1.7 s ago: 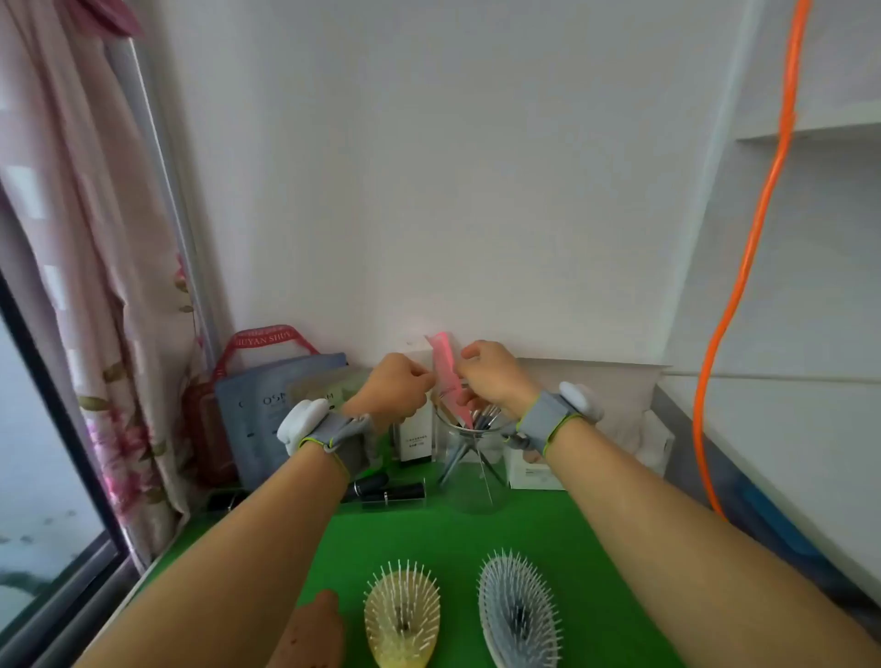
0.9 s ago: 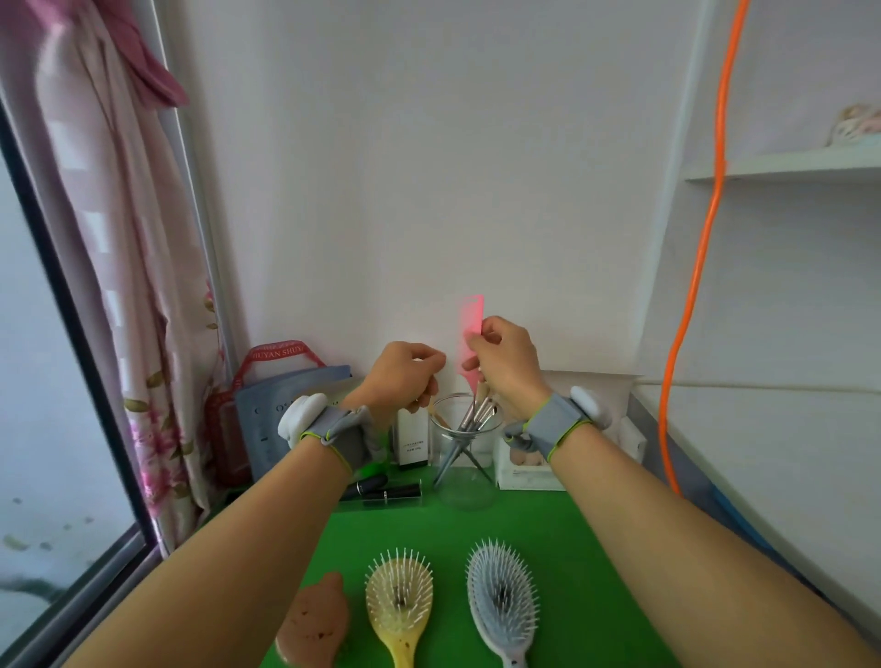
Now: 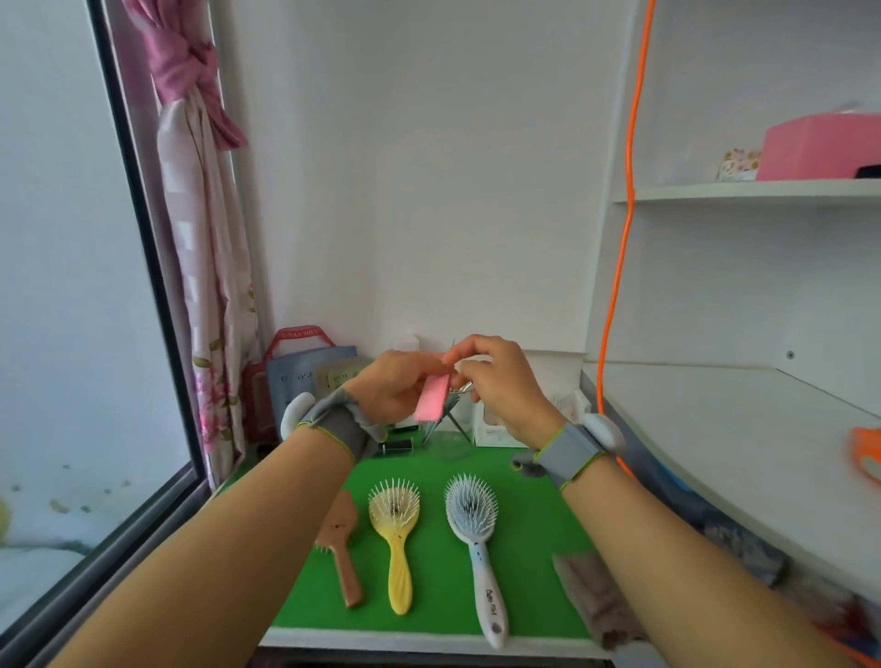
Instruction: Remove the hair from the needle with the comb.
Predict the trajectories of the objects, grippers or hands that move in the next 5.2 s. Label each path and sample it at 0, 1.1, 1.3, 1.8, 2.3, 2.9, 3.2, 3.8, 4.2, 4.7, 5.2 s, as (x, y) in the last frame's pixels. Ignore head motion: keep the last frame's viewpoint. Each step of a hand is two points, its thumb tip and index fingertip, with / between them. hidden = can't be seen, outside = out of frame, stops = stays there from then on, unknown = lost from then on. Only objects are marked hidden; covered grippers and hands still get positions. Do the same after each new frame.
pink tail comb with metal needle: (435, 391) (405, 505) (410, 518) hidden hidden hidden (375, 515) (410, 492) (432, 478) (458, 461) (460, 465)
white and pale blue hairbrush: (478, 544) (478, 544) (479, 535) (487, 510) (500, 438) (483, 452) (479, 458) (476, 464) (482, 464) (489, 464) (493, 466)
left hand: (451, 369)/(458, 372) (438, 472)/(437, 476) (445, 481)/(444, 486) (444, 471)/(443, 471) (444, 451)/(454, 441) (435, 471)/(458, 445) (438, 476)/(458, 443) (433, 488)/(454, 454) (425, 490)/(448, 459) stops
right hand: (467, 369)/(445, 366) (475, 501)/(496, 517) (459, 544)/(483, 562) (483, 537)/(501, 564) (502, 473)/(519, 485) (490, 482)/(506, 487) (487, 488)/(504, 493) (482, 494)/(498, 498) (487, 495)/(503, 500) (494, 494)/(510, 502) (498, 495)/(514, 503)

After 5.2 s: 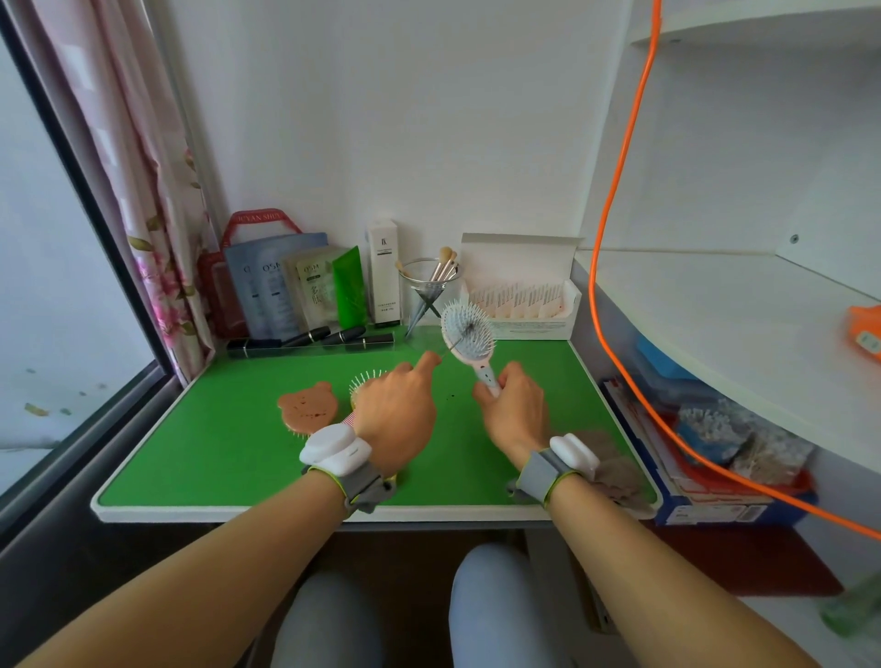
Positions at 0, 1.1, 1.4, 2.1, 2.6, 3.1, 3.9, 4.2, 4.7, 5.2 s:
white and pale blue hairbrush: (478, 358) (459, 365) (456, 371) (476, 355) (457, 360) (445, 368) (449, 360) (444, 369) (461, 377) (492, 378)
small clump of dark hair: hidden (451, 335) (451, 333) (452, 328) (452, 324) (448, 324) (441, 324) (437, 328) (437, 289) hidden
left hand: (410, 382)/(434, 350) (419, 378)/(442, 323) (413, 362)/(442, 301) (433, 386)/(434, 336) (439, 375)/(444, 313) (413, 328)/(436, 282) (423, 373)/(425, 309) (413, 365)/(432, 317) (412, 315)/(432, 275) (404, 338)/(424, 301)
right hand: (482, 381)/(498, 388) (469, 390)/(484, 397) (464, 396)/(481, 402) (477, 378)/(495, 383) (457, 387)/(473, 396) (446, 396)/(463, 398) (450, 388)/(469, 391) (447, 396)/(466, 398) (465, 401)/(484, 403) (496, 405)/(518, 398)

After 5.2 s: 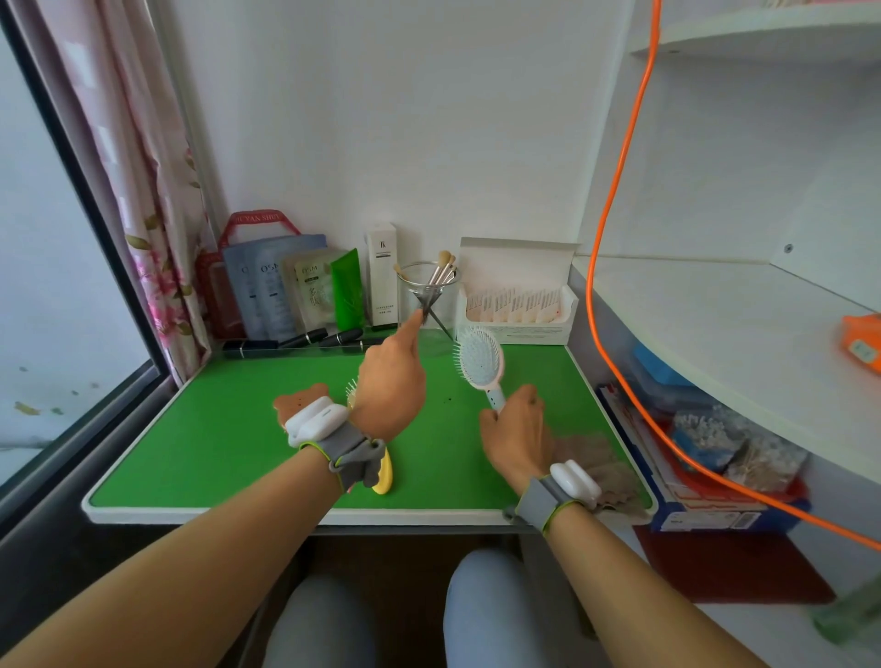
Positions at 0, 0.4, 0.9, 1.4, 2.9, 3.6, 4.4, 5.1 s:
pink tail comb with metal needle: hidden hidden hidden hidden (262, 335) (258, 341) (319, 353) (241, 578)
white and pale blue hairbrush: (489, 381) (479, 391) (447, 411) (419, 437) stops
yellow hairbrush: (381, 468) (381, 468) (381, 468) (381, 468) (381, 468) (381, 468) (381, 468) (376, 427)
left hand: (402, 341)/(422, 304) (402, 352)/(419, 318) (396, 366)/(409, 332) (384, 358)/(399, 327) (255, 341)/(250, 320) (249, 352)/(247, 331) (311, 371)/(311, 348) (304, 398)/(304, 383)
right hand: (493, 409)/(515, 402) (482, 413)/(501, 407) (454, 427)/(475, 419) (428, 370)/(445, 365) (309, 350)/(295, 344) (312, 290)/(314, 292) (374, 364)/(378, 374) (368, 444)/(391, 456)

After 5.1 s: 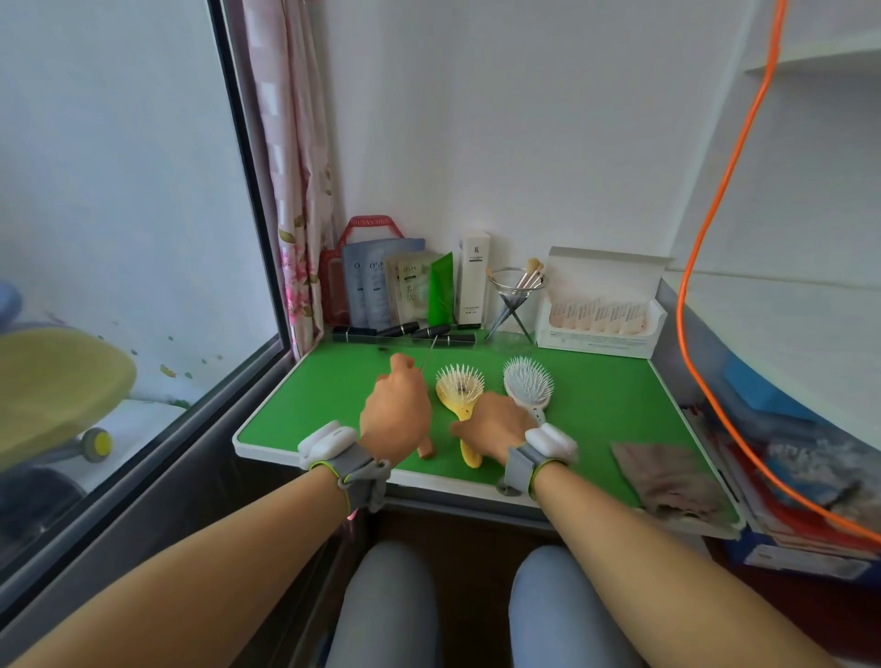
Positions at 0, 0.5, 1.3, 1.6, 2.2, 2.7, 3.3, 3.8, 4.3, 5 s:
pink tail comb with metal needle: (352, 515) (420, 354) (452, 374) (321, 480) (406, 421) (468, 378) (384, 525) (431, 446) (473, 377) (417, 434)
yellow hairbrush: (464, 410) (476, 367) (485, 378) (466, 389) (474, 395) (485, 385) (477, 384) (477, 390) (492, 385) (477, 396)
left hand: (412, 373)/(410, 362) (415, 371)/(408, 358) (415, 406)/(437, 377) (424, 404)/(447, 355) (428, 394)/(453, 349) (451, 399)/(458, 350) (460, 397)/(464, 340) (439, 359)/(460, 313) (453, 408)/(463, 353) (439, 375)/(464, 329)
right hand: (456, 425)/(478, 437) (477, 379)/(482, 398) (483, 393)/(492, 407) (465, 404)/(472, 420) (473, 412)/(482, 426) (481, 407)/(482, 415) (473, 405)/(472, 418) (474, 413)/(477, 426) (485, 404)/(485, 412) (474, 413)/(476, 424)

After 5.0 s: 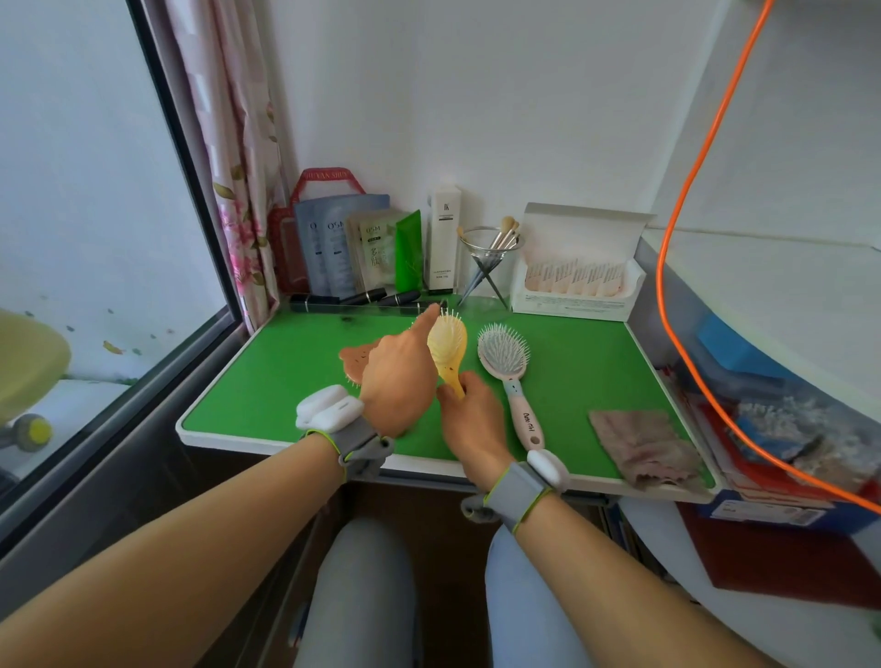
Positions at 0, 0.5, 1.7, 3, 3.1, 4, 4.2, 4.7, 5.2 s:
pink tail comb with metal needle: (384, 413) (332, 469) (307, 499) (313, 303) (312, 300) (335, 300) (333, 300) (337, 313) (334, 332)
yellow hairbrush: (450, 368) (457, 367) (431, 387) (419, 369) stops
left hand: (407, 347)/(434, 295) (395, 306)/(414, 253) (374, 339)/(386, 287) (300, 317)/(307, 286) (299, 314)/(305, 285) (324, 316)/(321, 292) (323, 312)/(317, 293) (322, 331)/(316, 307) (315, 358)/(309, 333)
right hand: (446, 387)/(449, 399) (459, 386)/(460, 397) (435, 401)/(450, 405) (382, 282)/(383, 264) (381, 296)/(378, 277) (374, 270)/(377, 276) (379, 269)/(379, 280) (385, 302)/(383, 313) (369, 377)/(390, 389)

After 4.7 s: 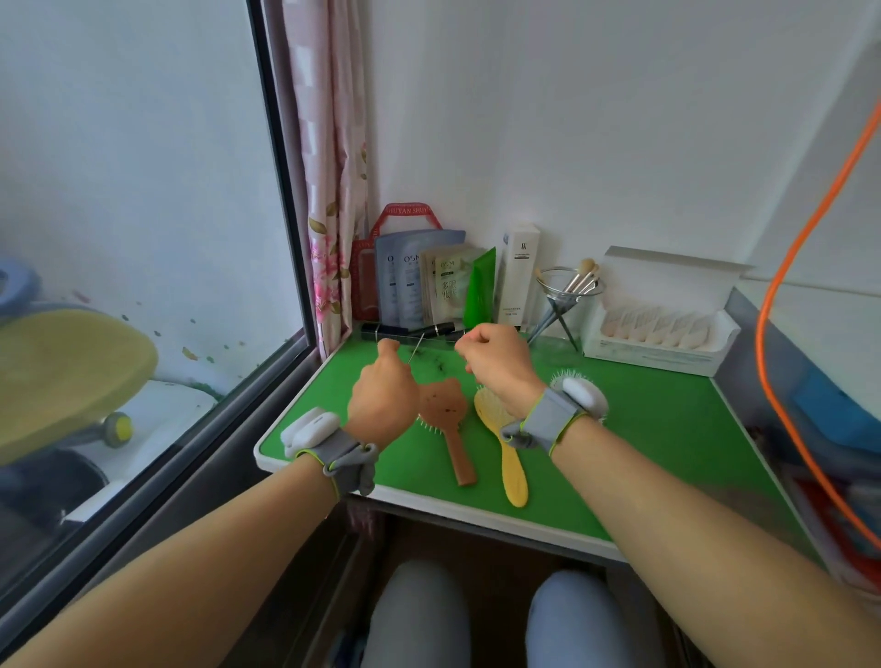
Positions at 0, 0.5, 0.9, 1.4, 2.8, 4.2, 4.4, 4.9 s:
pink tail comb with metal needle: (414, 351) (413, 372) (410, 376) (417, 364) hidden (455, 345) stops
wooden bear-shaped hairbrush: (449, 424) (449, 424) (447, 417) (475, 366) (490, 361) (494, 359) stops
left hand: (400, 370)/(393, 344) (393, 398)/(387, 371) (388, 403)/(384, 375) (403, 384)/(398, 361) (449, 382)/(459, 330) (451, 373)/(440, 325) (454, 381)/(443, 333) (452, 381)/(442, 334)
right hand: (462, 343)/(459, 354) (441, 420)/(462, 435) (446, 445)/(467, 453) (481, 395)/(494, 412) (497, 370)/(483, 409) (503, 365)/(489, 408) stops

